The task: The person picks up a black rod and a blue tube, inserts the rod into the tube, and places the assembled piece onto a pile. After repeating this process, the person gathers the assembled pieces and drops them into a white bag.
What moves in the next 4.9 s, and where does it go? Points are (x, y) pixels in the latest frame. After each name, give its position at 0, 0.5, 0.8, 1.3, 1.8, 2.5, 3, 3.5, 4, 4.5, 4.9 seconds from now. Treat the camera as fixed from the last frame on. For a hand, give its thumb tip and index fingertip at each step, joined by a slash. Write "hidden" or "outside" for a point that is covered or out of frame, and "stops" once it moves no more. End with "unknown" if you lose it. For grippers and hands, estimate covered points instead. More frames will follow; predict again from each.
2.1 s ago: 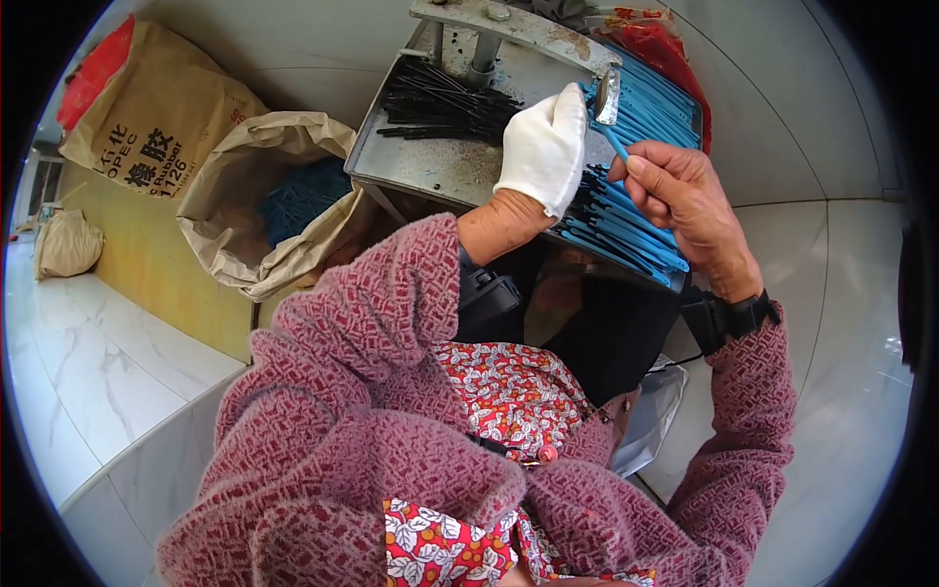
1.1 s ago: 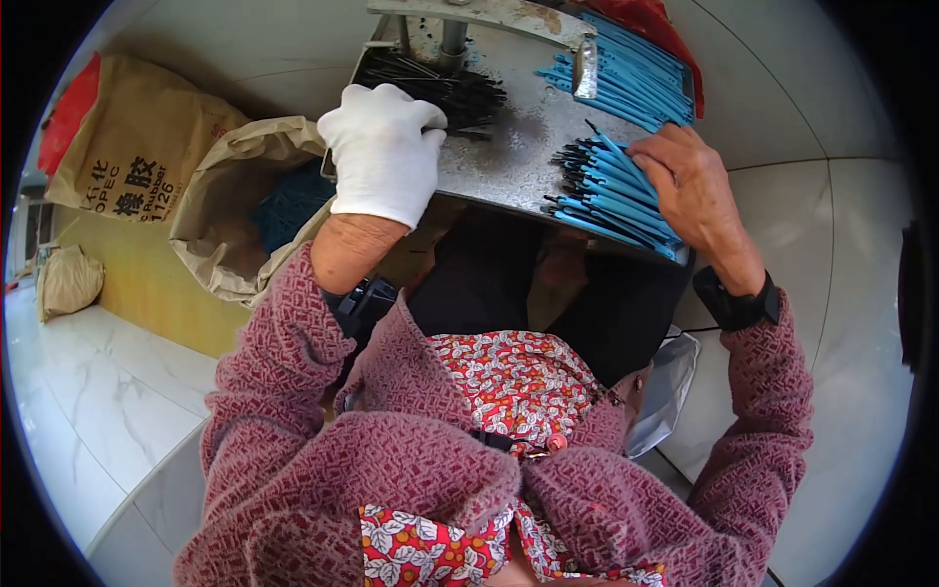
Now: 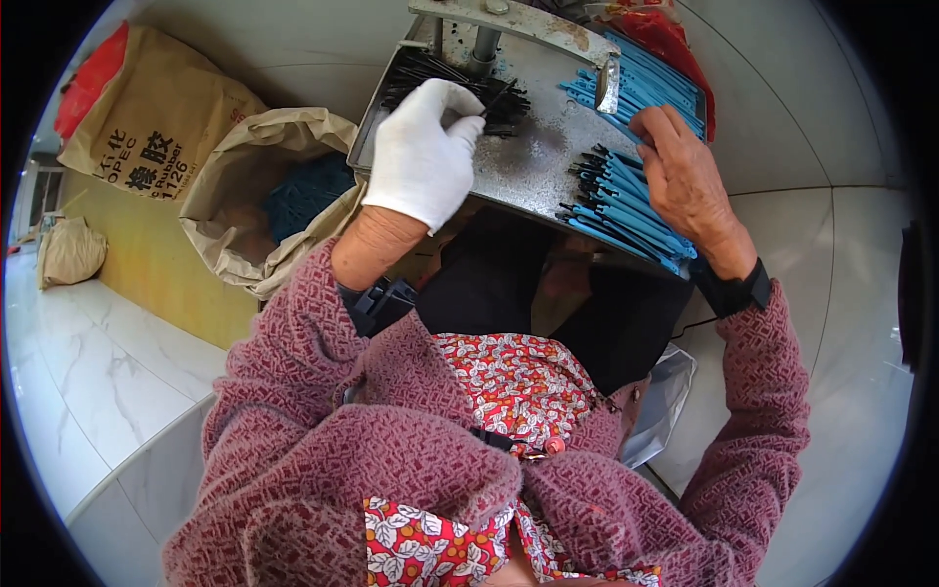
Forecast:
blue plastic tube: (634, 136) (612, 158) (606, 158) (616, 133) (611, 133) (639, 171) (662, 181) (662, 181) (662, 181) hidden hidden
thin black rod: (481, 114) (532, 126) (536, 123) hidden hidden hidden (630, 161) (630, 161) (630, 161) hidden hidden
blue plastic tube: hidden hidden hidden hidden hidden hidden hidden (636, 135) (646, 166) (656, 209) (635, 190)
left hand: (475, 121)/(475, 107) (525, 132)/(530, 117) (537, 125)/(540, 115) (565, 73)/(573, 109) (565, 70)/(578, 109) (474, 127)/(477, 120) (479, 133)/(476, 127) (459, 131)/(455, 127) (445, 134)/(445, 127) (451, 131)/(444, 127) (470, 134)/(473, 126)
right hand: (649, 146)/(642, 129) (613, 164)/(605, 153) (602, 155)/(594, 145) (615, 132)/(599, 137) (601, 127)/(585, 137) (642, 165)/(642, 149) (657, 126)/(652, 113) (645, 137)/(643, 117) (659, 136)/(665, 127) (651, 182)/(643, 174) (641, 209)/(627, 177)

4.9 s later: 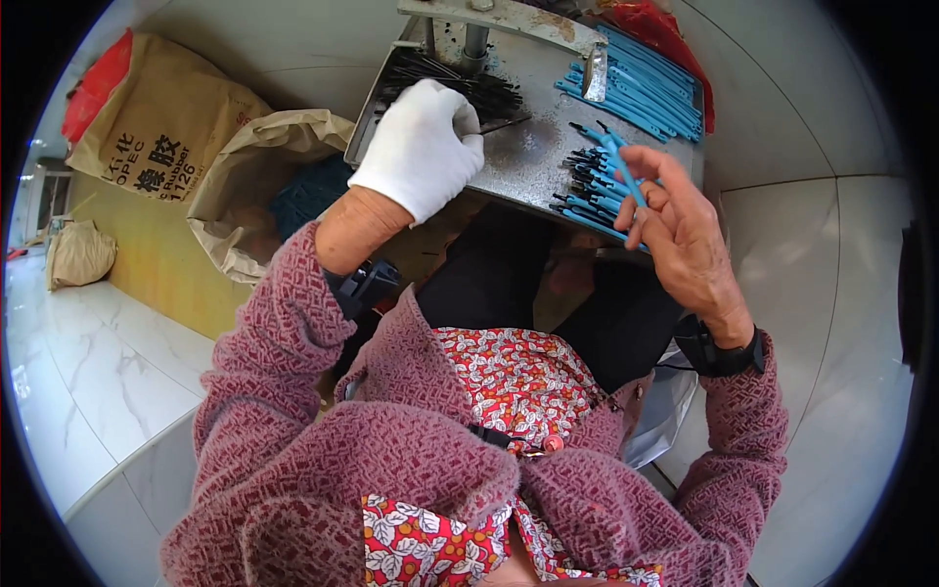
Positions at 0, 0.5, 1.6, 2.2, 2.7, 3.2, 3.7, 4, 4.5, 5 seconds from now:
blue plastic tube: (634, 188) (617, 169) (608, 135) (684, 166) hidden hidden hidden hidden hidden hidden
thin black rod: (481, 134) (541, 116) hidden hidden hidden hidden hidden hidden hidden hidden
bundle of assembled blue and black pieces: (606, 191) (606, 191) (606, 191) (606, 191) (649, 196) (628, 187) (634, 187) (653, 171) (666, 174) (684, 179)
left hand: (468, 132)/(472, 123) (536, 123)/(541, 113) (564, 67)/(579, 112) (616, 175)/(605, 167) (612, 205)/(587, 192) (599, 199)/(575, 175) (602, 197)/(573, 176) (598, 181)/(566, 167) (670, 169)/(660, 174) (694, 163)/(678, 170)
right hand: (640, 206)/(625, 175) (615, 165)/(595, 154) (609, 134)/(592, 145) (676, 128)/(670, 131) (642, 193)/(647, 145) (638, 208)/(638, 138) (640, 210)/(648, 144) (651, 189)/(648, 140) (663, 174)/(669, 151) (668, 172)/(676, 153)

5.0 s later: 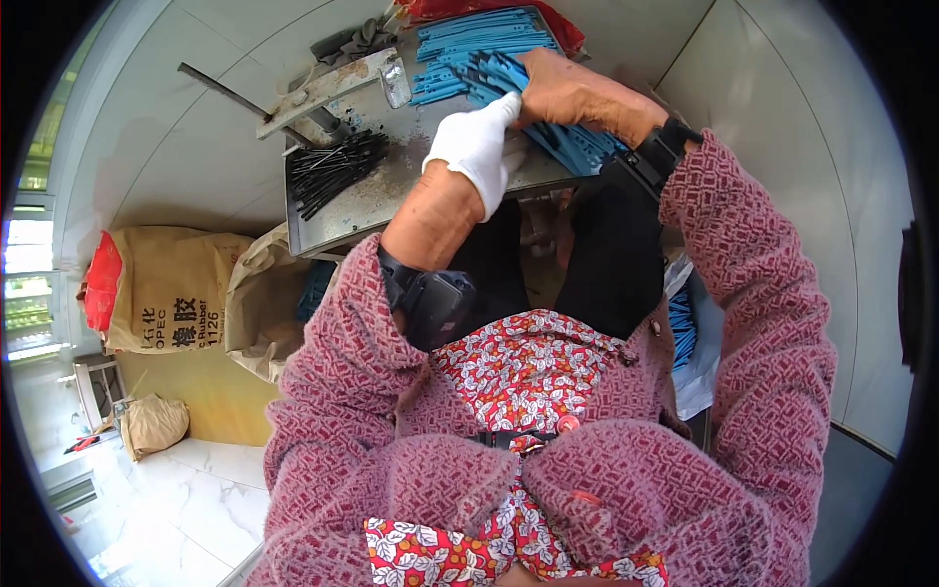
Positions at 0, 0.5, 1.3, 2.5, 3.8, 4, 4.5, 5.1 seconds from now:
bundle of assembled blue and black pieces: (540, 112) (544, 94) (715, 326) (681, 285) hidden hidden hidden hidden
white bag: (691, 338) (691, 338) (691, 338) (691, 338) (717, 310) (738, 313) (753, 322) (768, 326)
left hand: (513, 97)/(520, 110) (550, 118)/(512, 90) (626, 139)/(624, 131) (679, 145)/(670, 138) (734, 256)/(730, 248) (720, 259)/(710, 233) (715, 246)/(706, 229) (723, 235)/(717, 228)
right hand: (506, 121)/(514, 95) (522, 115)/(524, 99) (718, 316)/(717, 313) (664, 250)/(690, 255) (756, 341)/(764, 344) (727, 355)/(742, 371) (729, 351)/(731, 361) (733, 364)/(729, 362)

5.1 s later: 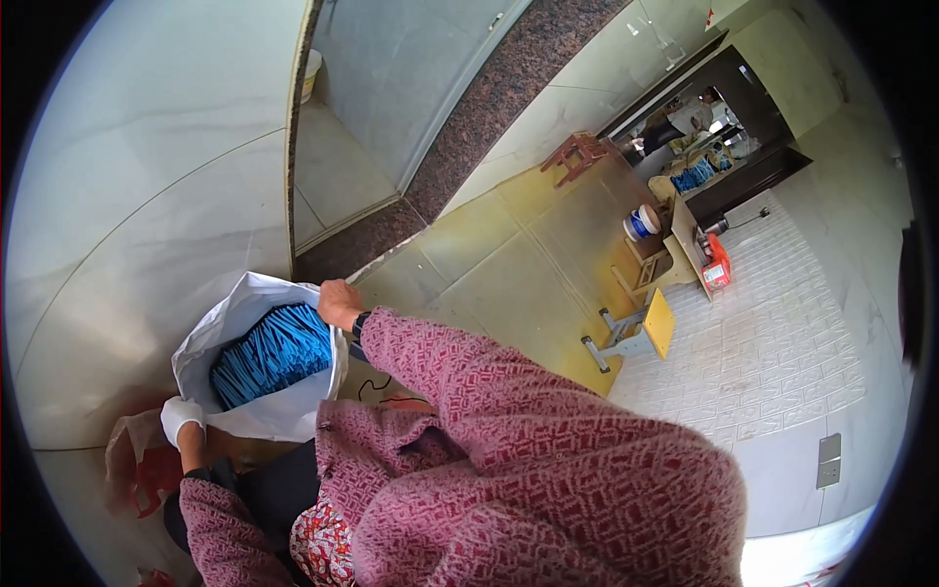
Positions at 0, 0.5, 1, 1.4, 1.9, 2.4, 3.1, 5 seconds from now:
white bag: (263, 357) (270, 361) (272, 367) (287, 372) stops
left hand: (191, 399)/(187, 404) (189, 397)/(183, 412) (192, 409)/(184, 424) (181, 453)/(178, 459) (183, 466)/(175, 469) (181, 461)/(176, 465) (188, 485)/(184, 489) outside
right hand: (323, 297)/(323, 297) (321, 335)/(336, 326) (833, 357)/(733, 422) (829, 373)/(734, 469) (435, 535)/(431, 510) (369, 498)/(376, 482) (332, 484)/(350, 483) outside

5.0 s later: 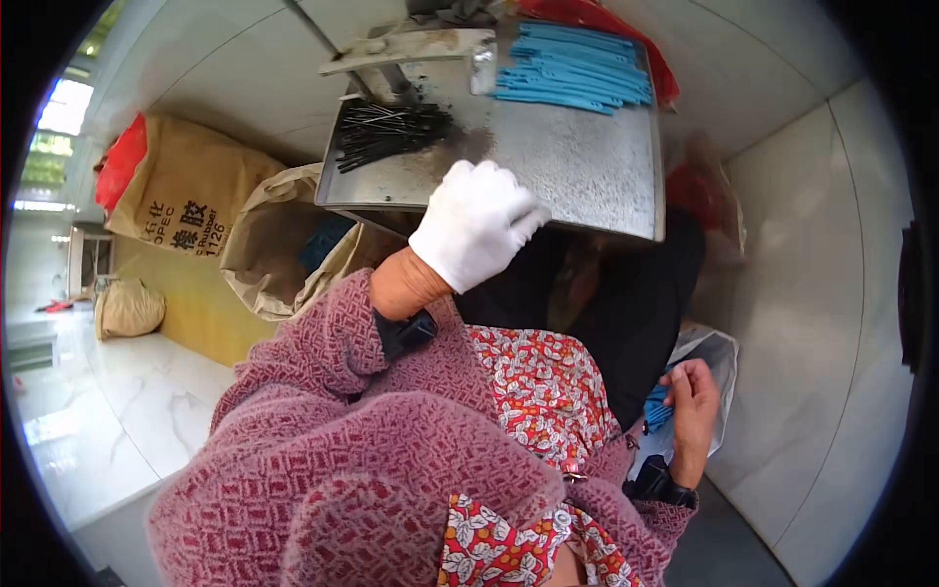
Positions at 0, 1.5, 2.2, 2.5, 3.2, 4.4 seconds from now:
blue plastic tube: hidden (521, 127) (459, 145) (431, 236) (466, 192) (417, 149)
thin black rod: hidden hidden hidden hidden (336, 124) (405, 118)
blue plastic tube: hidden (523, 130) (492, 136) (492, 136) (492, 136) hidden
left hand: (527, 212)/(513, 210) (364, 202)/(353, 199) (300, 152)/(296, 145) (312, 143)/(307, 138) (328, 133)/(321, 124) (378, 121)/(391, 112)
right hand: (671, 366)/(667, 374) (529, 133)/(522, 113) (475, 169)/(460, 159) (420, 237)/(403, 225) (455, 203)/(454, 160) (406, 127)/(395, 150)

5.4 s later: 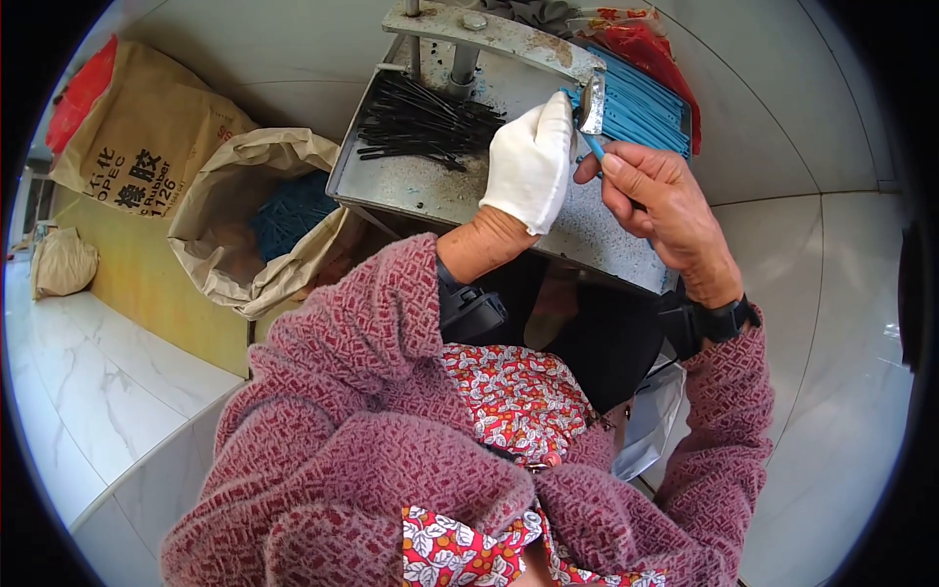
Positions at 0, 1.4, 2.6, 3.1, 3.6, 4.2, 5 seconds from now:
blue plastic tube: (606, 164) (587, 209) stops
blue plastic tube: hidden (624, 188) (600, 204) (611, 212) (612, 190) (611, 172) (599, 149)
thin black rod: hidden hidden hidden (522, 126) (550, 135) (563, 117) hidden
thin black rod: hidden hidden (448, 203) (404, 179) stops
left hand: (562, 101)/(576, 140) (433, 144)/(429, 144) (454, 165)/(456, 154) (518, 131)/(525, 118) (552, 140)/(548, 130) (552, 104)/(567, 135) (554, 89)/(571, 131)
right hand: (607, 153)/(584, 177) (635, 192)/(636, 182) (615, 207)/(606, 195) (602, 191)/(586, 188) (610, 162)/(589, 166) (610, 158)/(591, 165) (601, 144)/(590, 160)

